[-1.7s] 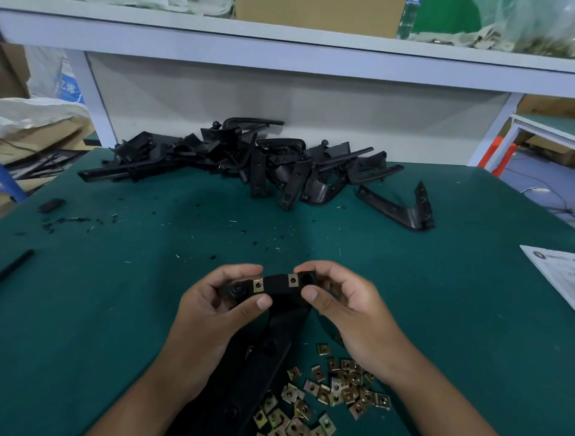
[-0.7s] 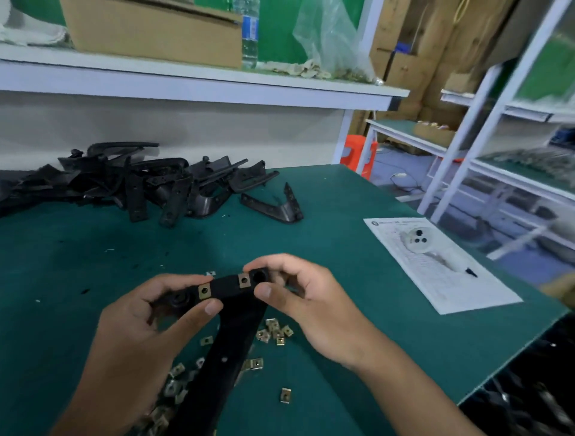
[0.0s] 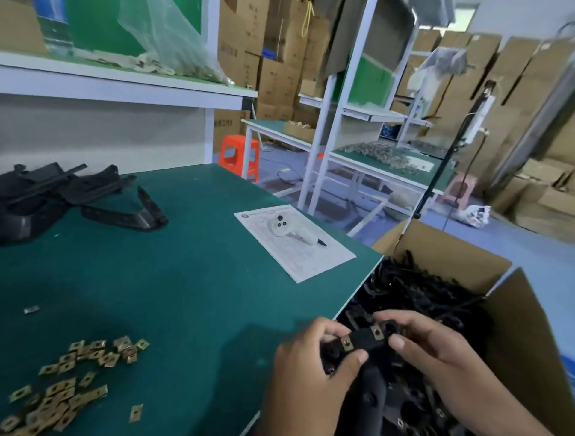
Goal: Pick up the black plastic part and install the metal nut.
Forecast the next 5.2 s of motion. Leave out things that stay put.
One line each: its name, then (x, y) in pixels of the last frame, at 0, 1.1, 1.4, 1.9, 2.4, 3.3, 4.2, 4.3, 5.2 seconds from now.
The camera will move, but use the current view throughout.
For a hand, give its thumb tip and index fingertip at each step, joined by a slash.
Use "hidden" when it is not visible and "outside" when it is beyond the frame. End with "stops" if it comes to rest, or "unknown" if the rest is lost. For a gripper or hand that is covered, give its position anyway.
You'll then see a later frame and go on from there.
left hand: (366, 361)/(349, 328) (88, 308)/(86, 297) outside outside outside outside outside outside outside
right hand: (391, 344)/(374, 325) (152, 359)/(145, 344) (29, 345)/(28, 326) outside outside outside outside outside outside

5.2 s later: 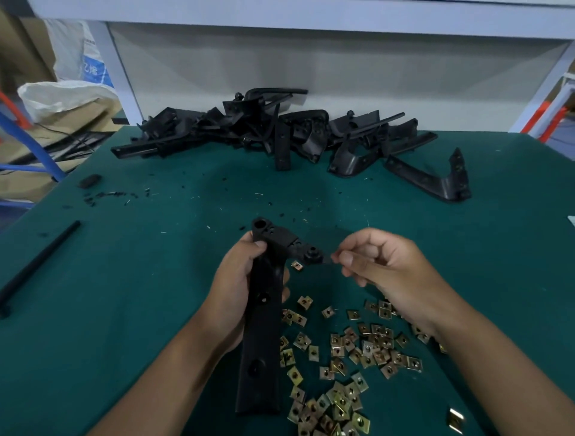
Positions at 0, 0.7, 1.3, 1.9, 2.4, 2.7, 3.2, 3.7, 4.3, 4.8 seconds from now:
black plastic bracket: (265, 306) (297, 314) (304, 320) (304, 326) (299, 329) (293, 333) (292, 335) (291, 315) (268, 295) (269, 294)
brass clip nut: (334, 258) (345, 248) (335, 257) (333, 264) (336, 273) (330, 269) (322, 262) (314, 256) (270, 223) (260, 223)
brass clip nut: hidden hidden hidden hidden hidden hidden hidden hidden (308, 303) (331, 270)
left hand: (266, 248)/(276, 256) (312, 262)/(321, 263) (324, 273)/(337, 275) (329, 280)/(342, 276) (326, 290)/(317, 290) (326, 292)/(318, 293) (328, 295)/(317, 295) (312, 269)/(324, 256) (273, 229)/(292, 227) (284, 258)/(283, 235)
right hand: (342, 258)/(336, 253) (351, 251)/(345, 244) (340, 258)/(345, 239) (342, 271)/(352, 254) (340, 275)/(347, 279) (339, 285)/(339, 270) (333, 296)/(339, 278) (344, 247)/(340, 271) (308, 311)/(298, 293) (317, 278)/(327, 273)

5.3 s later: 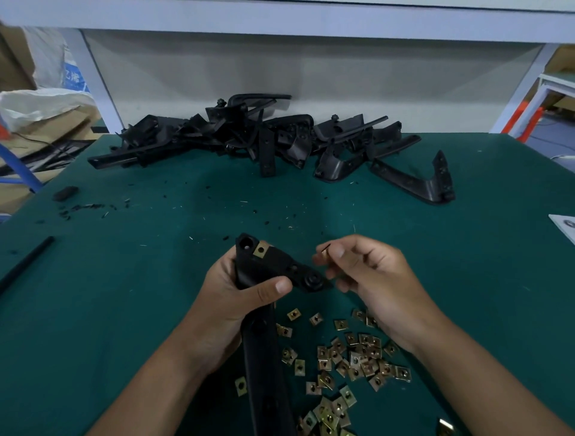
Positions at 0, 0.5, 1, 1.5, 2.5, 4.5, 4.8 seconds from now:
black plastic bracket: (259, 328) (267, 336) (268, 337) (270, 338) (299, 303) hidden hidden
brass clip nut: (261, 249) (279, 264) (281, 266) (283, 265) (273, 233) hidden hidden
brass clip nut: (325, 249) (315, 277) (316, 282) (314, 285) (308, 237) hidden hidden
left hand: (290, 289)/(279, 272) (308, 307)/(292, 283) (310, 309)/(295, 281) (313, 301)/(296, 268) (275, 253)/(281, 245) (403, 297)/(406, 270) (196, 242)/(209, 241)
right hand: (333, 248)/(317, 253) (319, 270)/(315, 284) (316, 273)/(320, 291) (312, 272)/(309, 291) (329, 254)/(325, 236) outside/(574, 299) (432, 193)/(443, 180)

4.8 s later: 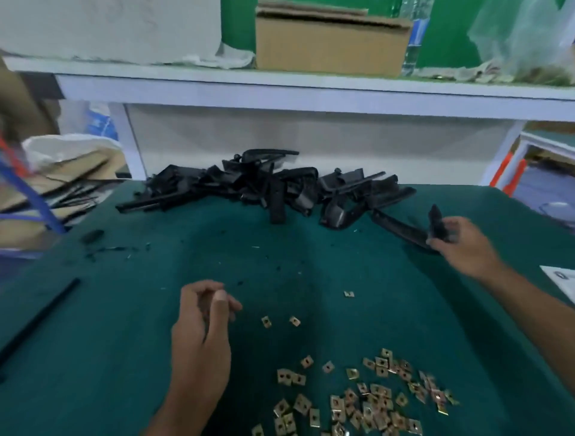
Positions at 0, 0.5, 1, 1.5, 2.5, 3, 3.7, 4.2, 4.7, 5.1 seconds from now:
black plastic bracket: (413, 235) (408, 219) (294, 362) (302, 383) (270, 373) (284, 390) (285, 388) (284, 387) (281, 384) (265, 375)
brass clip nut: hidden hidden hidden hidden (333, 312) (323, 315) (319, 322) (315, 324) (304, 321) (294, 315)
left hand: (219, 292)/(229, 291) (218, 289)/(229, 295) (250, 294)/(267, 298) (310, 351)/(303, 339) (287, 308)/(287, 326) (304, 332)/(309, 335) (309, 341)/(309, 337) (307, 336)/(304, 332) (302, 329)/(291, 325) (286, 319)/(294, 296)
right hand: (426, 244)/(435, 232) (431, 228)/(431, 228) (308, 317)/(312, 293) (304, 323)/(313, 306) (337, 313)/(326, 315) (328, 318)/(320, 312) (327, 325)/(317, 316) (326, 322)/(312, 308) (326, 324)/(303, 310) (344, 318)/(335, 291)

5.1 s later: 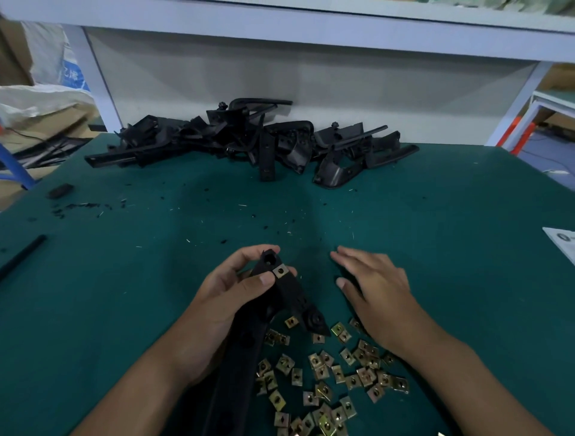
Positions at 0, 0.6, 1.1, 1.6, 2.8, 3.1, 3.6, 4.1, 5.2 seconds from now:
black plastic bracket: (247, 333) (251, 333) (254, 332) (253, 335) (275, 354) (275, 351) (272, 343) (280, 340) (278, 349)
brass clip nut: (280, 271) (277, 268) (275, 266) (273, 270) (280, 289) (277, 285) (272, 276) (270, 274) (269, 280)
brass clip nut: (339, 254) (339, 254) (330, 315) (318, 288) (314, 289) (313, 290) (307, 282) (303, 274) (304, 293)
left hand: (271, 274)/(282, 250) (270, 274)/(279, 257) (271, 266)/(269, 263) (270, 272)/(282, 264) (299, 316)/(285, 280) (297, 311)/(283, 275) (292, 302)/(277, 266) (291, 294)/(274, 264) (289, 303)/(274, 272)
right hand: (337, 276)/(329, 249) (362, 261)/(349, 250) (330, 323)/(329, 317) (320, 291)/(311, 285) (315, 293)/(319, 292) (320, 282)/(324, 288) (317, 277)/(310, 283) (302, 301)/(305, 270) (301, 309)/(305, 287)

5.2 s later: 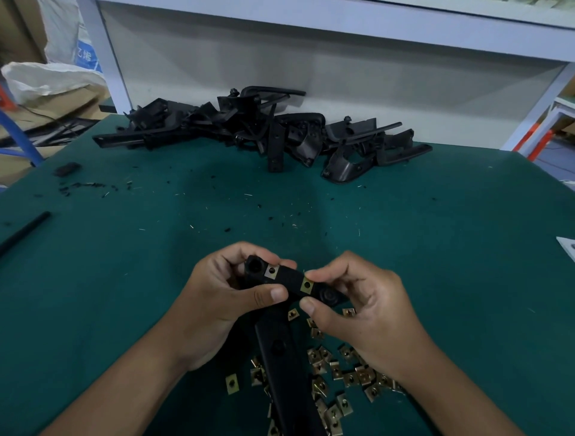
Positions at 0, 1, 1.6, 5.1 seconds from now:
black plastic bracket: (277, 342) (301, 335) (305, 337) hidden
brass clip nut: (307, 286) (315, 273) (315, 273) hidden
left hand: (291, 295)/(277, 263) (296, 295)/(283, 265) (298, 294)/(282, 270) outside/(563, 331)
right hand: (303, 302)/(308, 280) (309, 282)/(311, 260) (310, 283)/(311, 261) unknown

